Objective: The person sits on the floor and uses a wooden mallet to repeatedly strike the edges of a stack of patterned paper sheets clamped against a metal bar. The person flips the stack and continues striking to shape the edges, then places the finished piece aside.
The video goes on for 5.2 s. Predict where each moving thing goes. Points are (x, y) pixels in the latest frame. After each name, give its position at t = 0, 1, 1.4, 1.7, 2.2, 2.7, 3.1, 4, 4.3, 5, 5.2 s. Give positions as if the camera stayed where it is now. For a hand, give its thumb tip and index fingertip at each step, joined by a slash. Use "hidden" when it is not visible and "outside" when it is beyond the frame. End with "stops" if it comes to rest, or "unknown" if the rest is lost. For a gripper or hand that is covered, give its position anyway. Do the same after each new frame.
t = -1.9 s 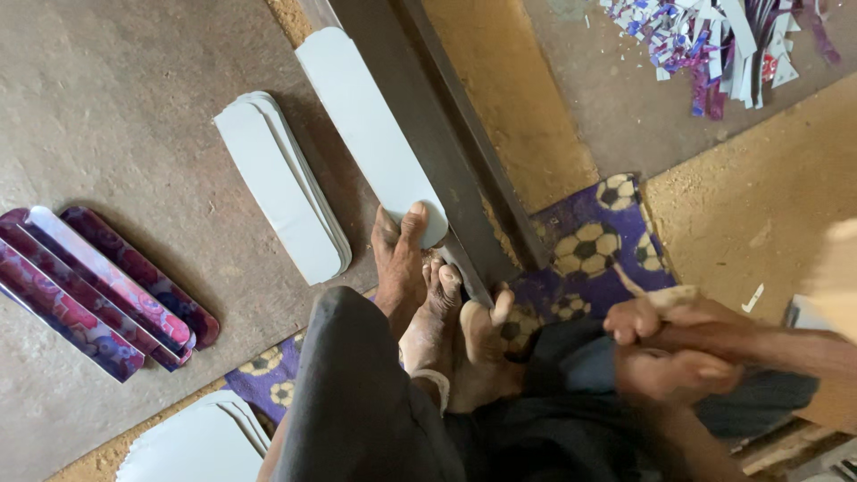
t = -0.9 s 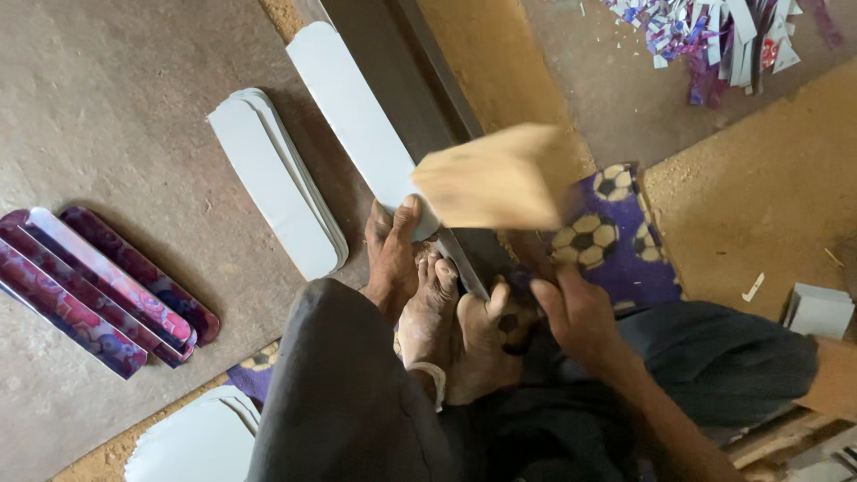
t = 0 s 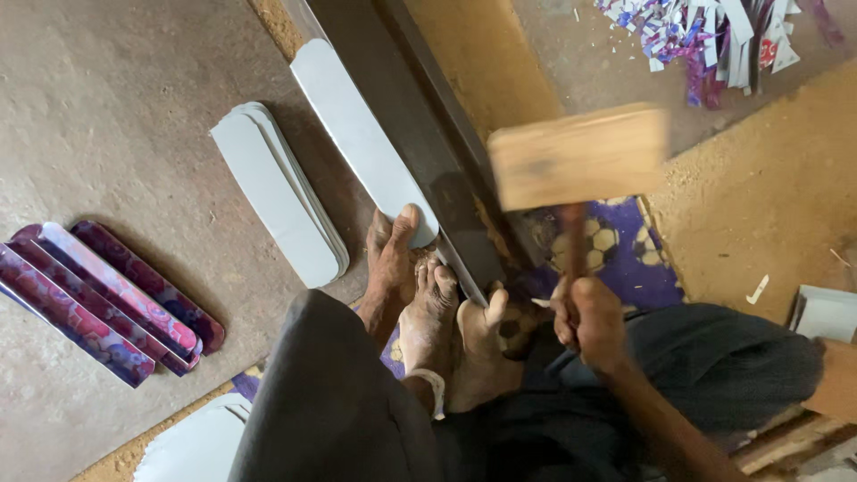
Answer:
wooden mallet: (577, 163) (517, 190) (525, 189) (547, 157) (467, 125) (729, 102) (500, 156) (510, 85) (478, 96) (515, 164) (765, 239)
white sheet with purple patterned underside: (364, 142) (412, 216) (422, 214) (421, 212) (418, 215) (417, 215) (417, 215) (418, 216) (418, 214) stops
left hand: (407, 212)/(408, 196) (459, 279)/(463, 280) (386, 156)/(391, 153) (383, 139)/(387, 132) (379, 145)/(381, 133) (377, 142)/(380, 130) (376, 145)/(379, 133) (380, 147)/(383, 133) (380, 155)/(383, 142) (409, 205)/(419, 206) (408, 207)/(417, 204)
right hand: (585, 285)/(557, 296) (559, 296)/(572, 302) (571, 298)/(580, 312) (562, 270)/(559, 282) (521, 213)/(515, 246) (576, 244)/(561, 234) (558, 263)/(554, 266) (545, 192)/(529, 223) (525, 215)/(522, 237) (575, 276)/(569, 280) (611, 314)/(599, 304)

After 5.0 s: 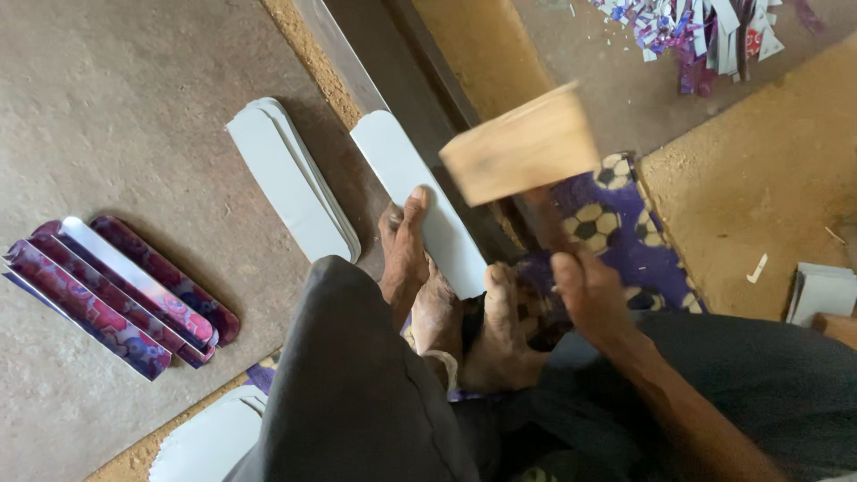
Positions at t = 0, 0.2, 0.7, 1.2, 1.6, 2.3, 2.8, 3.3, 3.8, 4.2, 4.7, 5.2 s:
wooden mallet: (521, 150) (764, 208) (529, 181) (515, 183) (763, 240) (700, 193) (740, 244) (541, 135) (717, 163) (521, 211) (586, 165) (719, 133)
white sheet with purple patterned underside: (419, 204) (420, 204) (419, 206) (423, 204) (406, 180) (403, 177) (406, 180) (406, 182) (407, 181) (407, 181) (398, 177) (427, 220)
left hand: (418, 194)/(427, 197) (417, 197)/(425, 195) (417, 197)/(420, 196) (469, 254)/(421, 196) (452, 231)/(404, 171) (450, 230)/(401, 171) (450, 233)/(400, 176) (450, 235)/(400, 177) (452, 234)/(401, 177) (450, 231)/(396, 176) (397, 175)/(403, 181) (423, 213)/(432, 210)
right hand: (583, 254)/(576, 260) (619, 290)/(606, 283) (573, 287)/(578, 287) (549, 273)/(560, 282) (681, 264)/(637, 234) (615, 281)/(588, 270) (704, 254)/(667, 251) (578, 238)/(560, 263) (628, 269)/(595, 285) (585, 287)/(568, 290) (619, 265)/(587, 286) (639, 257)/(599, 271)

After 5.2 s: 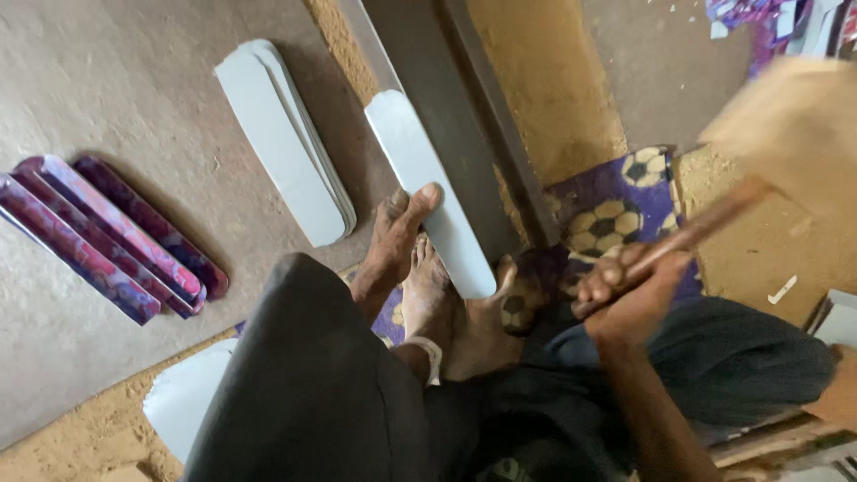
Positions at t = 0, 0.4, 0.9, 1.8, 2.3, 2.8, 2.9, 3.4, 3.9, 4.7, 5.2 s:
wooden mallet: (790, 141) (810, 152) (559, 100) (491, 93) (508, 146) (508, 146) (508, 146) (508, 146) (508, 146) (528, 130) (517, 133)
white sheet with purple patterned underside: (431, 194) (432, 196) (436, 200) (443, 202) (416, 151) (387, 221) (387, 223) (378, 228) stops
left hand: (427, 187)/(439, 182) (430, 191)/(443, 190) (433, 196)/(448, 190) (430, 192)/(447, 191) (417, 118)/(416, 91) (389, 213)/(397, 198) (392, 211)/(398, 197) (466, 243)/(441, 171) stops
right hand: (659, 263)/(612, 271) (650, 242)/(599, 247) (593, 220)/(562, 242) (570, 193)/(556, 221) (552, 222)/(550, 207) (480, 201)/(483, 188) (480, 202)/(480, 191) (472, 200)/(474, 190) (536, 280)/(537, 268) (552, 250)/(537, 264) (549, 250)/(534, 266)

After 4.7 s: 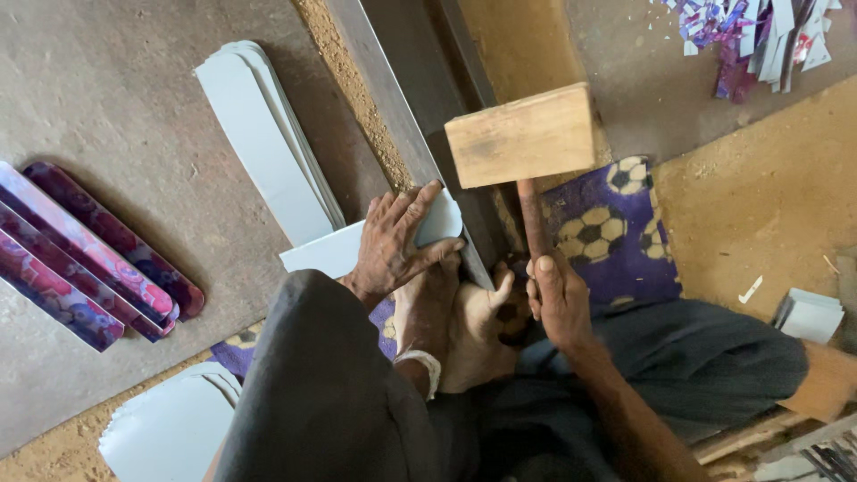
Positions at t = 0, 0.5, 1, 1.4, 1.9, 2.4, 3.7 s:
wooden mallet: (521, 141) (509, 144) (811, 335) (784, 215) (807, 291) (516, 190) (515, 180)
left hand: (458, 253)/(433, 181) (459, 256)/(434, 181) (458, 254)/(435, 181) (457, 253)/(434, 181) (456, 251)/(431, 180) (452, 252)/(427, 182) (296, 289)/(290, 262)
right hand: (545, 259)/(527, 274) (541, 260)/(525, 276) (666, 345)/(642, 324) (689, 337)/(659, 318) (736, 320)/(668, 312) (581, 288)/(564, 289) (475, 223)/(476, 207)

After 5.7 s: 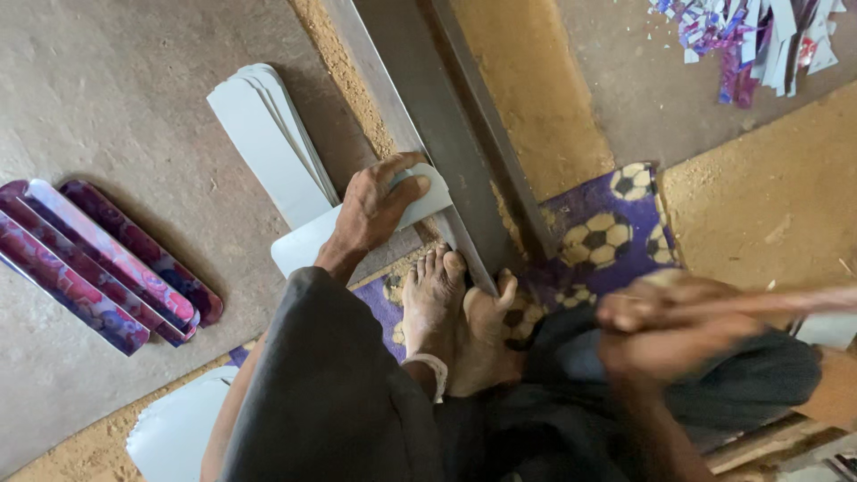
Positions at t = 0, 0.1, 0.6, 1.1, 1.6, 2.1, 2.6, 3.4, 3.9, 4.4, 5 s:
wooden mallet: (797, 303) (504, 162) (728, 124) (517, 182) (517, 182) (517, 182) (528, 180) (545, 173) (624, 154) (701, 175) (612, 224)
white sheet with purple patterned underside: (359, 224) (360, 223) (359, 224) (354, 207) (459, 168) (329, 157) (380, 118) (382, 115) (381, 117) (384, 120) (421, 160)
left hand: (425, 181)/(421, 158) (426, 181)/(422, 158) (424, 183)/(421, 159) (317, 96)/(353, 103) (422, 184)/(426, 163) (396, 232)/(376, 213) (430, 216)/(419, 183) (434, 212)/(425, 183) (432, 210)/(423, 182) (435, 207)/(430, 183) (460, 245)/(450, 214)
right hand: (692, 310)/(644, 301) (586, 259)/(571, 281) (621, 248)/(582, 267) (533, 281)/(549, 254) (498, 253)/(493, 241) (527, 261)/(537, 232) (553, 284)/(547, 291) (586, 289)/(590, 295) (611, 276)/(593, 287) (620, 273)/(588, 289) (613, 303)/(602, 319)

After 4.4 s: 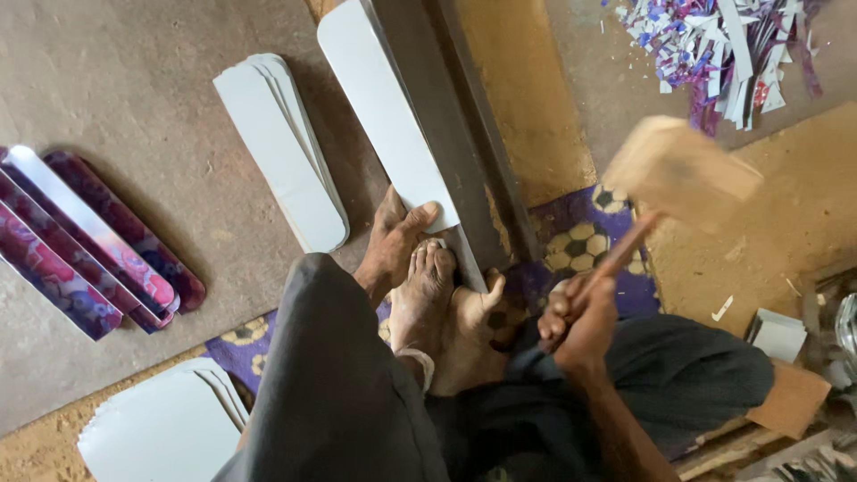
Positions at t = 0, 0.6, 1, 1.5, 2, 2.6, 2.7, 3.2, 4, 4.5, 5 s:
wooden mallet: (679, 178) (603, 214) (602, 273) (592, 198) (458, 67) outside outside outside (541, 67) (600, 109) (710, 273)
white sheet with purple patterned underside: (388, 118) (421, 158) (425, 183) (429, 186) stops
left hand: (431, 204)/(426, 183) (454, 241)/(444, 213) (461, 264)/(453, 245) (449, 150)/(379, 102) (448, 148)/(385, 94) (449, 152)/(389, 97) (448, 149)/(388, 95) (448, 152)/(390, 98) (423, 143)/(389, 90) (420, 149)/(388, 95) (420, 150)/(390, 97)
right hand: (599, 279)/(569, 293) (593, 304)/(581, 321) (576, 340)/(553, 355) (570, 283)/(553, 285) (526, 160)/(511, 183) (587, 162)/(563, 177) (688, 202)/(630, 189) (701, 200)/(640, 185) (553, 189)/(542, 202) (580, 234)/(566, 240) (612, 289)/(593, 289)

